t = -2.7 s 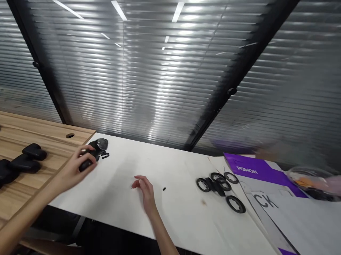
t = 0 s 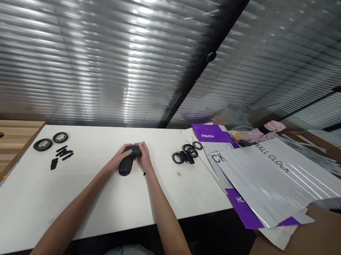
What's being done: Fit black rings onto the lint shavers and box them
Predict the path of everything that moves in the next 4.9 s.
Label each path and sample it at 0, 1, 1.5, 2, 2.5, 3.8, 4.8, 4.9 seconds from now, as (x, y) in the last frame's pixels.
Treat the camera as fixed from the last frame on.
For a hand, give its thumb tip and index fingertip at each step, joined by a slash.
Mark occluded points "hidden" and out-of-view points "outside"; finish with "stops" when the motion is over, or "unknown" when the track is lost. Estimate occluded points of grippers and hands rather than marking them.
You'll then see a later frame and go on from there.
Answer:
right hand: (138, 143)/(138, 149) (139, 149)/(130, 147) (135, 145)/(132, 149) (137, 148)/(131, 143) (138, 147)/(136, 149) (136, 146)/(132, 151) (140, 143)/(137, 150) (139, 143)/(136, 150)

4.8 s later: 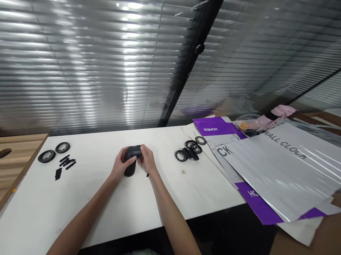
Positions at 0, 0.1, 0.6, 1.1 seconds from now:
left hand: (136, 155)/(132, 148) (135, 155)/(132, 148) (133, 152)/(130, 145) (130, 147)/(130, 148)
right hand: (140, 145)/(138, 152) (138, 145)/(137, 152) (137, 148)/(135, 145) (133, 150)/(134, 141)

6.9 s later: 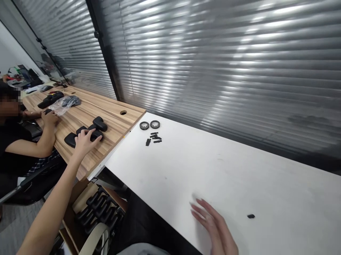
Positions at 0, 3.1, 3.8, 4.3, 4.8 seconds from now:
black lint shaver: (92, 135) hidden (210, 181) (209, 181) (213, 187)
black plastic ring: hidden (278, 203) (233, 175) (232, 179) (236, 183)
right hand: (207, 215)/(198, 202) (309, 205)/(287, 203) (241, 164)/(224, 159) (232, 168)/(225, 169) (235, 171)/(220, 166)

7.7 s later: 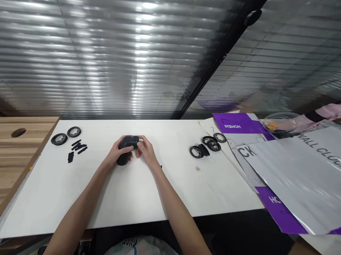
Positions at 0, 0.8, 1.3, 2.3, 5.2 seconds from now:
left hand: (134, 147)/(132, 139) (131, 142)/(129, 141) (131, 141)/(129, 140) (131, 141)/(130, 139) (127, 133)/(129, 138)
right hand: (136, 141)/(134, 140) (133, 143)/(133, 133) stops

